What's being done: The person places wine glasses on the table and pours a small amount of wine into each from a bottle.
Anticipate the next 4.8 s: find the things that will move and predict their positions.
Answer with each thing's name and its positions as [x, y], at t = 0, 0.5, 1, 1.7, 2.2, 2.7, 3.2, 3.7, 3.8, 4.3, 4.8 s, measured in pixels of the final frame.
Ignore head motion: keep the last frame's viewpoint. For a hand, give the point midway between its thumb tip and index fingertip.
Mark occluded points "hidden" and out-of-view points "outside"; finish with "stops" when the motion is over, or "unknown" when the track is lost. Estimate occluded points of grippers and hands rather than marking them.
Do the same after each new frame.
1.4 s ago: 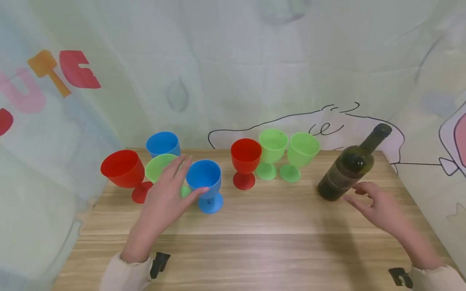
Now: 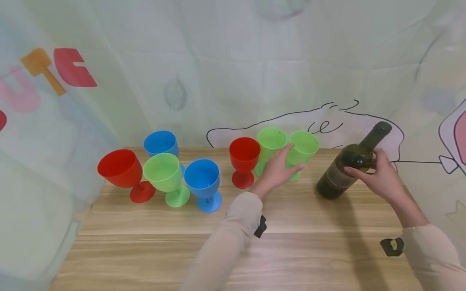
dark green wine bottle: [350, 165] [350, 165] [351, 166] [351, 170] [346, 175] [337, 183] [329, 183] [336, 187] [338, 187] [343, 184] [348, 181]
green plastic wine glass: [300, 154] [299, 155] [297, 164] [287, 182] [273, 193] [268, 191] stops
left hand: [289, 154] [290, 158] [286, 168] [276, 182] [262, 190] [258, 182] [261, 185] [261, 189] stops
right hand: [347, 158] [345, 159] [346, 159] [338, 164] [333, 171] [328, 181] [321, 188] [318, 189] [318, 189] [319, 185] [321, 182]

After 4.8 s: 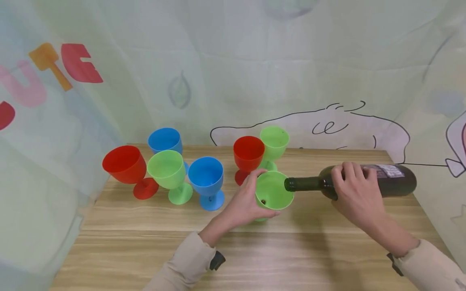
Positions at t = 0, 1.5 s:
dark green wine bottle: [353, 182] [363, 177]

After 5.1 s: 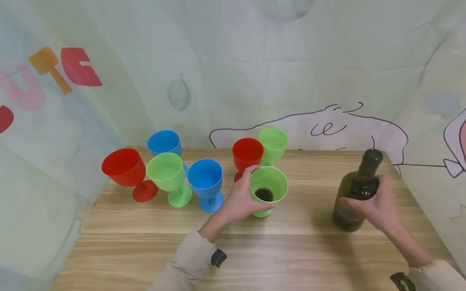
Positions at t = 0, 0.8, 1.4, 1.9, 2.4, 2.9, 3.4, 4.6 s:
dark green wine bottle: [357, 192] [364, 193] stops
green plastic wine glass: [268, 190] [286, 178] [298, 174] [300, 171] [307, 161] stops
left hand: [258, 184] [277, 170] [292, 165] [290, 163] [289, 160] [285, 159] [275, 142] [267, 138]
right hand: [346, 189] [355, 187] [358, 187] stops

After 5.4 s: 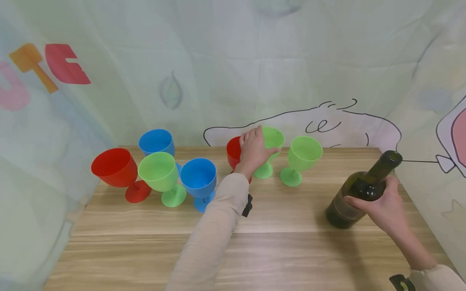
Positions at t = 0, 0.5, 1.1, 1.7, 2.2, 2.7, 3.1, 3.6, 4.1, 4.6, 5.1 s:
dark green wine bottle: [360, 192] [361, 192] [359, 192] [345, 194] [332, 198] [323, 199] [322, 199] [329, 201] [336, 198] [340, 194] [345, 193]
green plastic wine glass: [269, 149] [272, 151] [275, 161] [264, 187] [254, 195] [252, 202] [255, 202] [258, 202] [261, 202] stops
left hand: [260, 137] [263, 137] [269, 149] [258, 176] [249, 186] [246, 193] [249, 196] [252, 196] [255, 197] [257, 198] [258, 200]
right hand: [353, 184] [353, 185] [351, 186] [335, 191] [321, 198] [313, 202] [310, 202] [309, 202] [314, 199] [316, 196] [320, 194]

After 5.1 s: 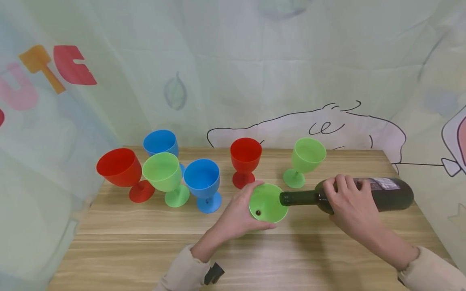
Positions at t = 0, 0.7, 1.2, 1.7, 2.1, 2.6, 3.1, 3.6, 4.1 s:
right hand: [323, 196] [322, 193] [321, 190] [320, 187] stops

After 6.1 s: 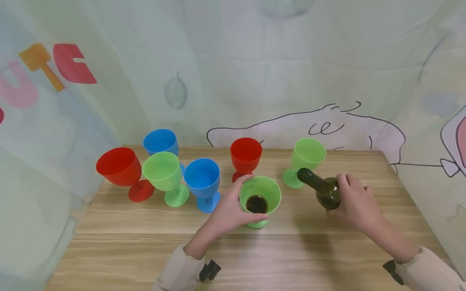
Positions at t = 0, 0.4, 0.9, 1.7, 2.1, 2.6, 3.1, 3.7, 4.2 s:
dark green wine bottle: [337, 198] [344, 194] [351, 194] [354, 194] stops
green plastic wine glass: [259, 200] [257, 200] [255, 198] [271, 185] [279, 178] [281, 174] [282, 172] [279, 165] [278, 160]
left hand: [252, 193] [250, 193] [248, 190] [263, 176] [274, 169] [276, 164] [277, 163] [274, 156] [274, 151]
right hand: [323, 198] [331, 193] [337, 193] [342, 192] [344, 192] stops

